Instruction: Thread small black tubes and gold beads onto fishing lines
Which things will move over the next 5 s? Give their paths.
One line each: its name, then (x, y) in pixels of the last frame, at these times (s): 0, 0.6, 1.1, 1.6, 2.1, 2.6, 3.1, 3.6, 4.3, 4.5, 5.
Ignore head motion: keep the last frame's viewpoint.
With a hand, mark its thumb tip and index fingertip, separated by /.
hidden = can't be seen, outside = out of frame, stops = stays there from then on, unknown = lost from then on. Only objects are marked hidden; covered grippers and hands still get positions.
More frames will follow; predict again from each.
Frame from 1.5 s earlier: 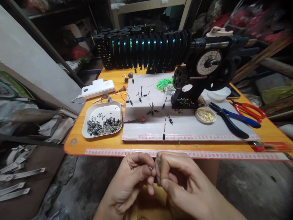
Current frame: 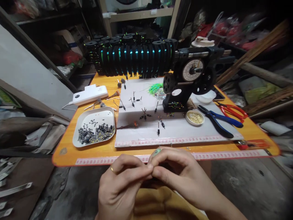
fishing line rig with black sinker: (158, 131) (157, 130) (155, 128) (157, 131) (156, 130) (155, 130) (158, 139) (160, 141) (161, 137) (168, 141) (174, 148)
small gold bead: hidden hidden hidden (174, 172) (170, 176) hidden hidden hidden hidden hidden hidden
right hand: (150, 170)/(149, 175) (198, 115)/(195, 118) (195, 140)/(193, 143) (174, 176)/(179, 165) (178, 185)/(174, 181) (176, 180)/(173, 186) (170, 178)/(173, 166) (170, 179)/(179, 171) (173, 169)/(174, 168) (181, 176)/(180, 173) (196, 171)/(198, 167)

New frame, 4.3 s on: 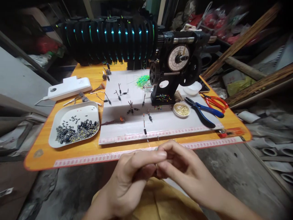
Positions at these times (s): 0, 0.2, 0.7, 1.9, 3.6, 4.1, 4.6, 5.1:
fishing line rig with black sinker: (145, 131) (152, 134) (157, 142) (139, 139) (143, 137) (134, 136) (141, 137) (137, 137)
left hand: (150, 169)/(167, 157) (143, 163)/(143, 149) (168, 163)/(182, 142) (145, 153)/(149, 159) (150, 150)/(152, 155) (145, 151)/(151, 153) (147, 147)/(142, 154) (143, 153)/(144, 157)
right hand: (157, 163)/(158, 161) (164, 168)/(162, 167) (178, 163)/(179, 159) (170, 152)/(175, 166) (156, 158)/(154, 166) (156, 152)/(152, 157) (152, 153)/(148, 156) (153, 152)/(150, 154)

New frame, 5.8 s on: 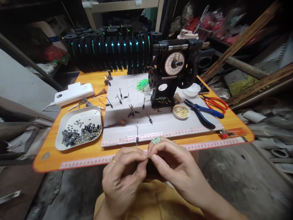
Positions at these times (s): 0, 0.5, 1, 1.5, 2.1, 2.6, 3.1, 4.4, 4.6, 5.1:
fishing line rig with black sinker: (137, 141) (143, 140) (139, 138) (137, 123) (144, 122) (145, 123) (145, 123) (146, 122) stops
left hand: (142, 159)/(145, 160) (147, 161)/(148, 163) (146, 157)/(147, 158) (138, 140)/(144, 137) (136, 137)/(139, 139) (135, 138)/(138, 139) (135, 138)/(138, 139) (135, 138)/(137, 139) (145, 139)/(148, 139) (150, 137)/(153, 138)
right hand: (152, 158)/(151, 163) (148, 159)/(152, 167) (156, 154)/(148, 155) (153, 136)/(151, 141) (155, 136)/(154, 139) (160, 135)/(158, 138) (163, 135)/(163, 140) stops

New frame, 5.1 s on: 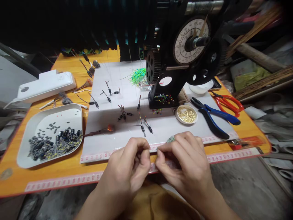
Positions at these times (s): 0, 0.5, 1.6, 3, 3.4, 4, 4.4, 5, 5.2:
red-handled cutters: (228, 103) (228, 103) (228, 103) outside outside outside outside (281, 187) (248, 111)
fishing line rig with black sinker: (143, 129) (145, 161) (152, 162) (142, 167) (139, 164) (141, 165) (140, 165) (139, 161) (148, 159)
left hand: (144, 152)/(148, 155) (159, 204)/(162, 192) (183, 178)/(184, 183) (160, 176)/(164, 179) (155, 174)/(161, 180) (158, 176)/(164, 179) (158, 175)/(163, 179) (157, 172)/(162, 179) (160, 181)/(160, 176)
right hand: (164, 146)/(163, 156) (170, 206)/(175, 211) outside outside outside outside outside (242, 166)/(230, 146) (238, 108)/(235, 101)

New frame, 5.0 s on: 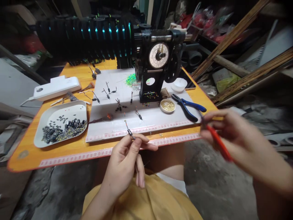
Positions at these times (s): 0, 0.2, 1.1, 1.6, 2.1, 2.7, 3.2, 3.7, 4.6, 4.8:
red-handled cutters: (217, 139) (208, 101) (199, 101) stops
fishing line rig with black sinker: (130, 132) (136, 132) (131, 116) (134, 115) hidden hidden hidden hidden hidden hidden
fishing line rig with black sinker: hidden hidden hidden hidden (114, 136) (116, 135) hidden hidden (114, 128) (122, 126)
left hand: (141, 137)/(146, 144) (144, 143)/(146, 145) (136, 166)/(142, 179) (116, 93)/(114, 84) (108, 115)/(119, 128) (108, 180)/(117, 192) (47, 122)/(52, 123) (58, 116)/(57, 115) (110, 161)/(104, 158) (111, 161)/(104, 159)
right hand: (197, 131)/(192, 121) (202, 99)/(200, 95) (128, 123)/(131, 138) (133, 123)/(132, 130) (144, 119)/(141, 115) (103, 191)/(98, 189) unknown

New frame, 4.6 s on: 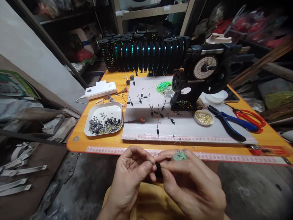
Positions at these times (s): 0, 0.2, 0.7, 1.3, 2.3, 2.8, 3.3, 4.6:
fishing line rig with black sinker: (157, 131) (165, 131) (165, 131) (163, 124) (171, 120) (165, 124) (160, 127) (160, 127)
small gold bead: hidden hidden hidden hidden hidden hidden (202, 129) (170, 173)
left hand: (157, 162)/(146, 158) (158, 162)/(146, 158) (158, 162)/(145, 158) (150, 169)/(165, 170) (165, 151)/(166, 152) unknown
right hand: (165, 167)/(162, 171) (164, 168)/(161, 171) (166, 168)/(163, 172) (164, 160)/(160, 164) (176, 141)/(172, 141) (205, 114)/(202, 118) (204, 129)/(209, 127) (191, 192)/(166, 173)

